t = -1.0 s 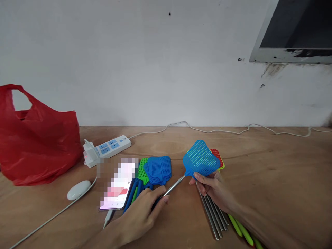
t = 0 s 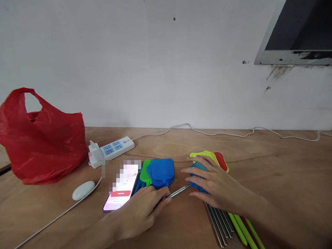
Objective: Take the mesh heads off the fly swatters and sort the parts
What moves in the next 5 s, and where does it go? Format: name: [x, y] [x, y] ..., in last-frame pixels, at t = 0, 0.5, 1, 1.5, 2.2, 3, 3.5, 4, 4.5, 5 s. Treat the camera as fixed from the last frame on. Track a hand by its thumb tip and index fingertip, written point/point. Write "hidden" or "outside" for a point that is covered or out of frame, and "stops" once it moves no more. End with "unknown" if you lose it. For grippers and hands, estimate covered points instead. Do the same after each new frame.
blue fly swatter: [185, 187] [188, 197] [188, 197] [192, 202] [190, 201] [195, 199] [195, 196] [190, 196] [186, 197] [191, 177]
left hand: [171, 199]/[166, 210] [168, 205]/[164, 212] [166, 206]/[160, 212] [184, 207]/[180, 216] [177, 205]/[172, 214] [176, 205]/[171, 213] [153, 207]/[143, 214] [146, 207]/[139, 208] [154, 203]/[153, 209] [158, 194]/[154, 202]
right hand: [190, 191]/[187, 183] [192, 194]/[197, 198] [197, 198]/[199, 201] [195, 203]/[197, 209] [198, 197]/[199, 205] [204, 199]/[207, 208] [211, 192]/[208, 189] [223, 179]/[222, 179] [207, 179]/[208, 182] [224, 162]/[215, 169]

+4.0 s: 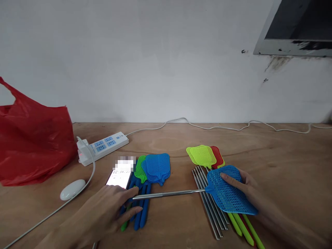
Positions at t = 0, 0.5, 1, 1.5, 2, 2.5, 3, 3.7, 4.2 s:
blue fly swatter: [186, 192] [182, 193] [187, 172] [205, 174] [218, 174] stops
steel telescopic rod: hidden hidden [213, 202] [213, 202] [213, 202] [213, 202] [209, 201] [215, 194] [210, 183]
blue handle grip: hidden hidden hidden hidden hidden hidden [140, 207] [139, 204] [142, 200]
left hand: [140, 204]/[133, 205] [148, 200]/[148, 206] [152, 191]/[149, 199] [170, 202]/[168, 210] [167, 199]/[164, 210] [160, 190]/[157, 201] [160, 192]/[156, 202] [151, 181]/[144, 189] [156, 188]/[150, 187]
right hand: [219, 173]/[218, 173] [203, 174]/[204, 177] [221, 156]/[211, 163] [202, 163]/[199, 170] [211, 166]/[217, 172] [204, 176]/[208, 181] [203, 178]/[208, 181] [210, 170]/[217, 178] [211, 160]/[210, 168]

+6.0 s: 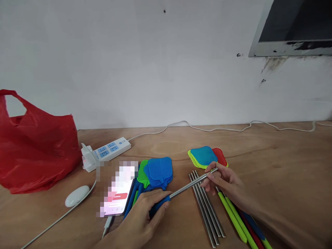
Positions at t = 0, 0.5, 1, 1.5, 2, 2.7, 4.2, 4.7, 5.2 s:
steel telescopic rod: [192, 183] [191, 197] [207, 180] [213, 184] [217, 189] [213, 199] [213, 211] [211, 211] [210, 214]
blue handle grip: [157, 207] [161, 211] [188, 213] [215, 227] [261, 228] [258, 227] [255, 232] [251, 232] [249, 235]
blue mesh swatter head: [160, 171] [160, 171] [160, 171] [160, 172] [162, 178] [165, 189] [168, 191] stops
left hand: [167, 205]/[173, 195] [174, 211]/[180, 208] [166, 199]/[175, 197] [160, 189]/[163, 173] [164, 192]/[162, 175] [159, 184]/[158, 175] [163, 185]/[159, 180] [163, 184]/[160, 178] unknown
right hand: [207, 175]/[205, 176] [198, 195]/[197, 194] [210, 170]/[208, 176] [211, 164]/[211, 174] [204, 173]/[202, 186] [202, 190]/[197, 194] [200, 209]/[197, 206] [196, 208]/[194, 205] [195, 209]/[196, 205]

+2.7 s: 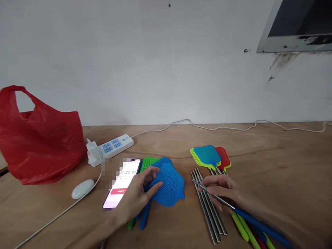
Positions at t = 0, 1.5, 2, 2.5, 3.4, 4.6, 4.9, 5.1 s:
steel telescopic rod: [215, 196] [215, 208] [213, 208] [212, 211] [200, 182] [183, 194] [186, 186] [185, 187]
blue handle grip: [261, 225] [258, 231] [254, 231] [252, 234] [178, 207] [160, 207] [157, 208] [154, 209]
blue mesh swatter head: [167, 185] [170, 187] [171, 185] [169, 187] [228, 154] [222, 168] [227, 165] [232, 165]
right hand: [204, 187]/[199, 191] [202, 206]/[198, 203] [198, 204]/[196, 202] [197, 206]/[198, 202] [211, 169]/[205, 171] [194, 189]/[196, 189] [202, 180]/[205, 184] [207, 176]/[212, 182]

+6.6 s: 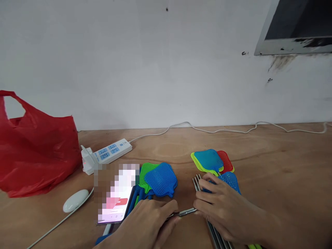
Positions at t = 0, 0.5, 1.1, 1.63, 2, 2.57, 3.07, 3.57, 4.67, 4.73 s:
steel telescopic rod: [186, 212] [188, 213] [187, 205] [178, 202] [179, 200] [180, 198] [177, 189] [200, 186] [218, 194] [218, 195]
blue handle grip: [130, 230] [131, 228] [137, 217] [134, 216] [134, 211] [150, 207] [167, 210] [189, 213] [231, 220] [231, 220]
blue mesh swatter head: [226, 187] [226, 191] [238, 189] [231, 189] [235, 191] [224, 188] [211, 172] [213, 153] [201, 163] [201, 163]
left hand: [177, 219]/[175, 227] [179, 217]/[176, 227] [173, 215]/[171, 219] [154, 211]/[147, 224] [145, 212]/[144, 215] [160, 208]/[156, 215] unknown
right hand: [200, 210]/[201, 215] [195, 210]/[200, 215] [206, 202]/[210, 211] [224, 170]/[219, 160] [228, 176]/[221, 179] [218, 173]/[216, 177] [224, 167]/[216, 172] [202, 170]/[196, 178] [212, 177]/[215, 182] [212, 176]/[214, 181]

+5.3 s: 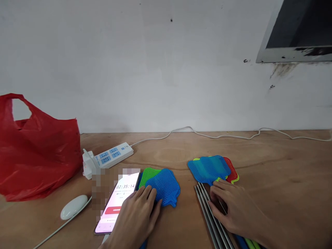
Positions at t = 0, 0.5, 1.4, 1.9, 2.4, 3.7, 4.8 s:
steel telescopic rod: [218, 218] [216, 217] [228, 210] [214, 194] [206, 201] [230, 195] [220, 210]
blue handle grip: hidden hidden [158, 238] [157, 217] [160, 219] [261, 246] outside
blue mesh swatter head: [164, 187] [164, 187] [164, 187] [164, 187] [164, 187] [165, 189] [169, 194]
left hand: [157, 198]/[156, 206] [160, 200]/[156, 208] [168, 217]/[165, 219] [176, 217]/[177, 213] [175, 218]/[174, 216] [167, 210]/[168, 190] [171, 216]/[165, 190]
right hand: [213, 199]/[217, 205] [214, 203]/[220, 211] [215, 186]/[220, 194] [221, 180]/[213, 186] [215, 191]/[207, 193] [221, 176]/[221, 197] [208, 193]/[205, 212]

